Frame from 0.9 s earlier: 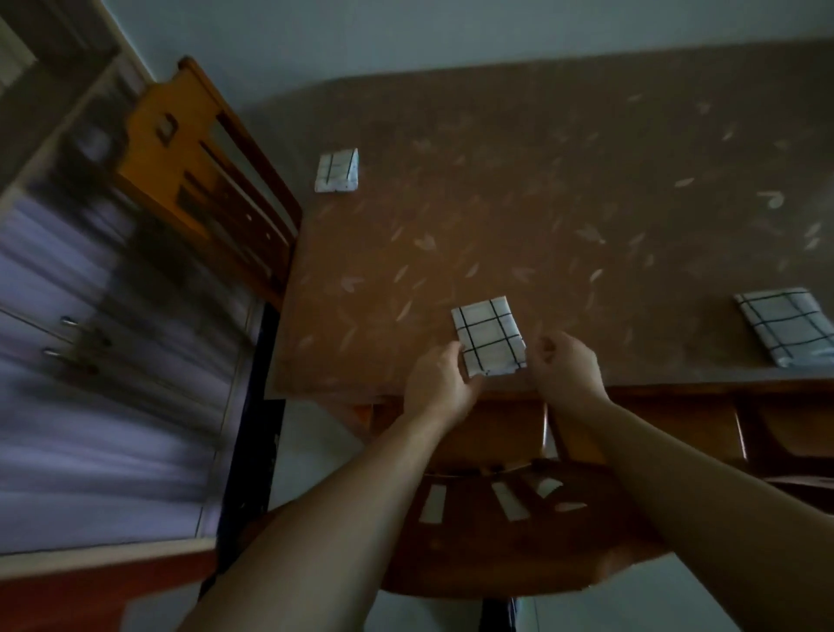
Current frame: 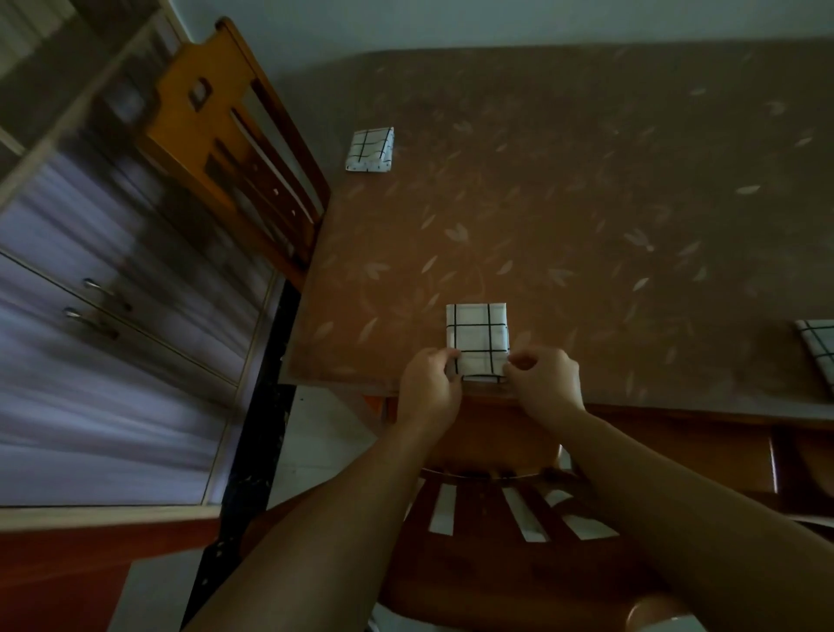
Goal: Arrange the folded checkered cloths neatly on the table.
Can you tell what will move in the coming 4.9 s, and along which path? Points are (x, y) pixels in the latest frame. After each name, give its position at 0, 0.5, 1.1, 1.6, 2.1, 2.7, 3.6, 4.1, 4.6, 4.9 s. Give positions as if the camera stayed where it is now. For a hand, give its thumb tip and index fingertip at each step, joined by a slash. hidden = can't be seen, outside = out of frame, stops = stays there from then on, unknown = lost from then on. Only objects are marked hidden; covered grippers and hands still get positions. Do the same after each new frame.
folded white checkered cloth: (821, 349) (821, 349) (821, 349) (821, 349) (827, 363) (802, 358) (811, 359) stops
left hand: (456, 364)/(455, 348) (525, 329)/(514, 288) outside outside/(816, 370) outside/(819, 377) (802, 380)/(783, 364) outside outside outside outside
right hand: (510, 363)/(507, 357) (679, 323)/(668, 306) outside outside outside outside outside outside outside outside

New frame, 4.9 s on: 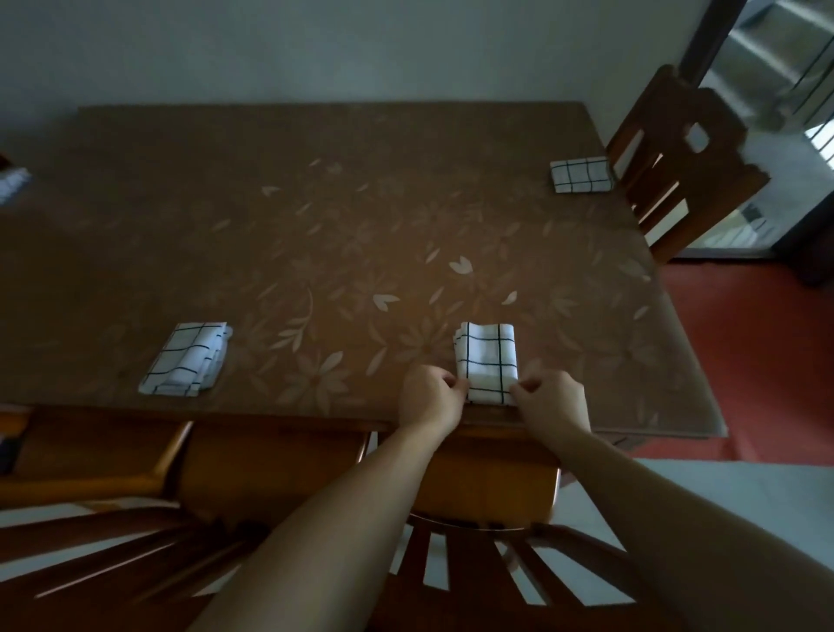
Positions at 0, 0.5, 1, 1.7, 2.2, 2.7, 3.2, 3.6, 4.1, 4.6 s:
folded white checkered cloth: (581, 175) (581, 175) (581, 175) (581, 175) (581, 175) (581, 175) (581, 175) (580, 177) (571, 190) (573, 187)
left hand: (468, 378)/(465, 395) (464, 381)/(447, 374) (586, 376)/(544, 321) outside (773, 147)/(717, 134) (687, 135)/(641, 140) (631, 148)/(593, 174) (609, 179)/(621, 178) (599, 186)/(591, 194) (603, 186)/(594, 190)
right hand: (515, 387)/(512, 397) (531, 393)/(526, 405) (744, 378)/(752, 301) outside outside/(822, 103) (713, 95)/(694, 97) (629, 122)/(603, 124) (593, 158)/(596, 163) (589, 169)/(595, 171) (590, 166)/(593, 167)

